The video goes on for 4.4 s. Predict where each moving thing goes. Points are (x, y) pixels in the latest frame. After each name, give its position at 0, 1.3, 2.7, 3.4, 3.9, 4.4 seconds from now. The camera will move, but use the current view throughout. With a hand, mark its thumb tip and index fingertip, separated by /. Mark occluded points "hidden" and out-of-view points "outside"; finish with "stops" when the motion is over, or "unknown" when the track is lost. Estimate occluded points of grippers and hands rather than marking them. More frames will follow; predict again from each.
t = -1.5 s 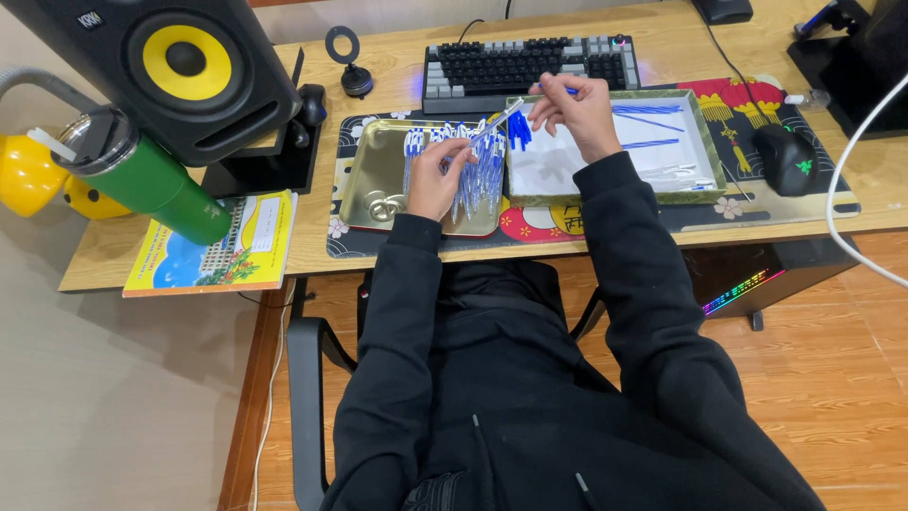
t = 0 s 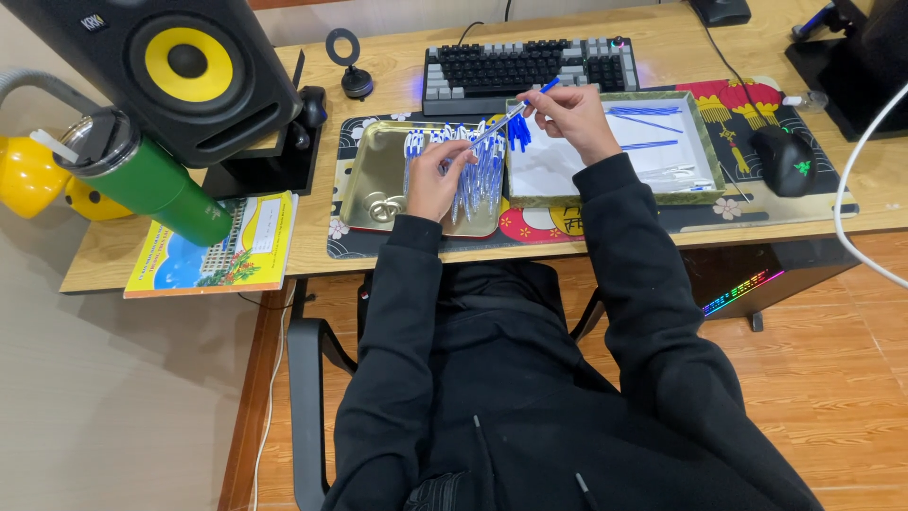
clear pen barrel with white clip: (490, 129) (499, 129) (500, 131) (507, 131) (441, 153) (429, 159)
short blue pen plunger: (543, 89) (541, 96) (517, 121) (529, 117) hidden hidden
left hand: (468, 153)/(473, 145) (468, 148)/(485, 156) (463, 149)/(479, 156) (469, 147)/(480, 151) (446, 151)/(460, 139) (436, 152)/(446, 144)
right hand: (529, 95)/(525, 116) (550, 81)/(507, 104) (530, 108)/(515, 111) (508, 135)/(504, 124) (530, 108)/(514, 109) (534, 125)/(530, 126)

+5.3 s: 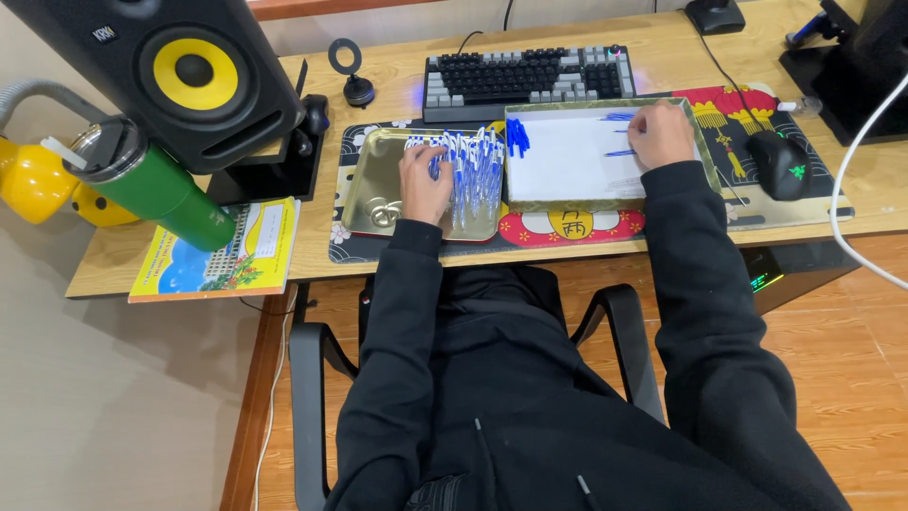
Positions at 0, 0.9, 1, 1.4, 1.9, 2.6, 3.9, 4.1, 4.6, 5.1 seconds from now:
thin blue ink refill: (624, 153) (624, 157) (623, 156) (615, 142) (640, 132) stops
left hand: (444, 164)/(448, 152) (443, 165)/(447, 154) (443, 165)/(448, 154) (443, 164)/(448, 154) (443, 166)/(448, 155) (443, 165)/(442, 148) (474, 162)/(478, 147) (466, 154)/(467, 138) stops
right hand: (631, 132)/(632, 127) (629, 123)/(633, 124) (622, 121)/(628, 129) (620, 130)/(625, 150) (631, 161)/(628, 150) (633, 188)/(632, 181) (501, 149)/(497, 122) (531, 161)/(528, 126) (533, 152)/(524, 142) (527, 153)/(520, 139)

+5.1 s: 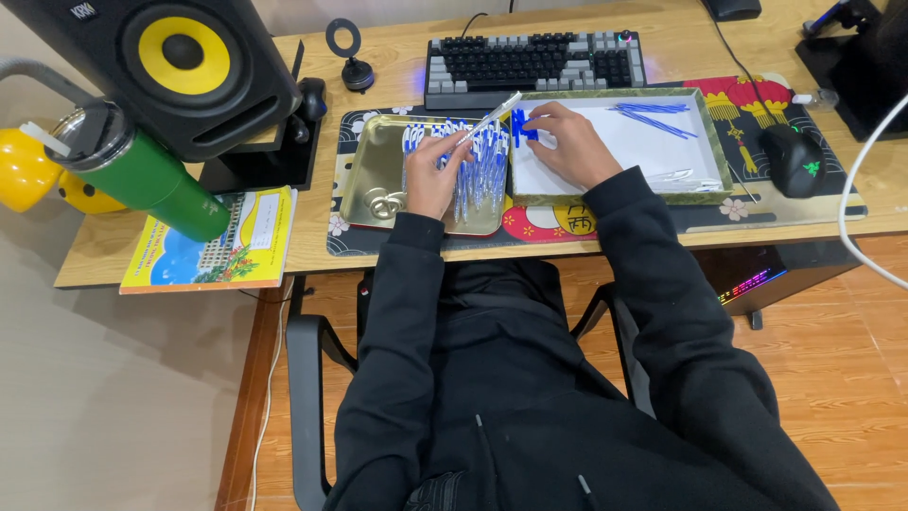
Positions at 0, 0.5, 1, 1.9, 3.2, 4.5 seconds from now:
short blue pen plunger: (529, 133) (563, 122) stops
right hand: (530, 143)/(523, 128) (542, 194)/(528, 188) (521, 197)/(518, 193) (520, 193)/(519, 175) (521, 187)/(517, 175) (530, 196)/(517, 192)

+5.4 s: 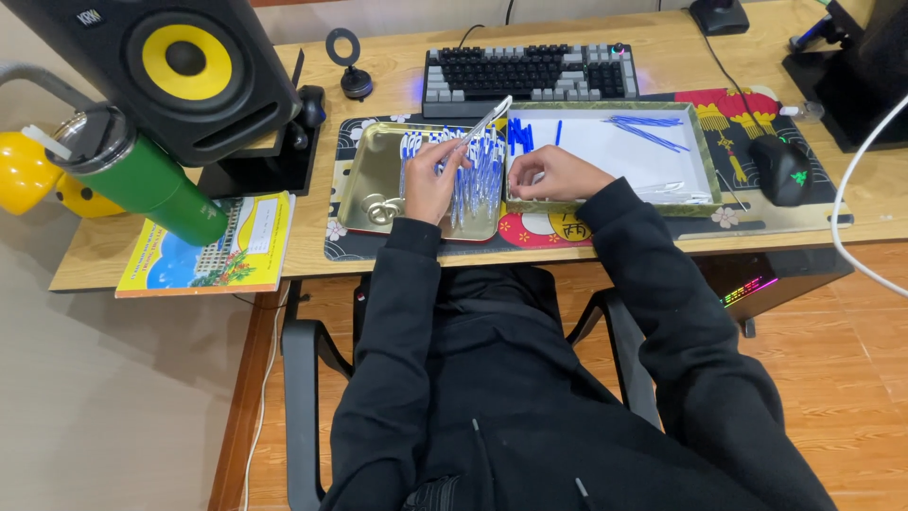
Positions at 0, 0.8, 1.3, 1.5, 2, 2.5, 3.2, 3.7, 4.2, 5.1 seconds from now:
clear pen barrel with white clip: (480, 126) (479, 127) (495, 136) (498, 136) (495, 138) (499, 148) (500, 153) (504, 159) (507, 159) (483, 125)
left hand: (463, 148)/(466, 140) (463, 148)/(466, 141) (473, 156)/(478, 145) (475, 159)/(479, 146) (472, 158)/(476, 146) (472, 164)/(478, 151) (474, 166)/(479, 153) (478, 168)/(482, 157) (479, 167)/(483, 156) (465, 150)/(477, 149)
right hand: (516, 194)/(510, 189) (519, 182)/(510, 176) (541, 122)/(541, 117) (536, 123)/(533, 117) (531, 134)/(521, 124) (546, 145)/(536, 137) (548, 152)/(539, 146) (548, 157)/(538, 152) (526, 159)/(510, 152) (643, 135)/(645, 130)

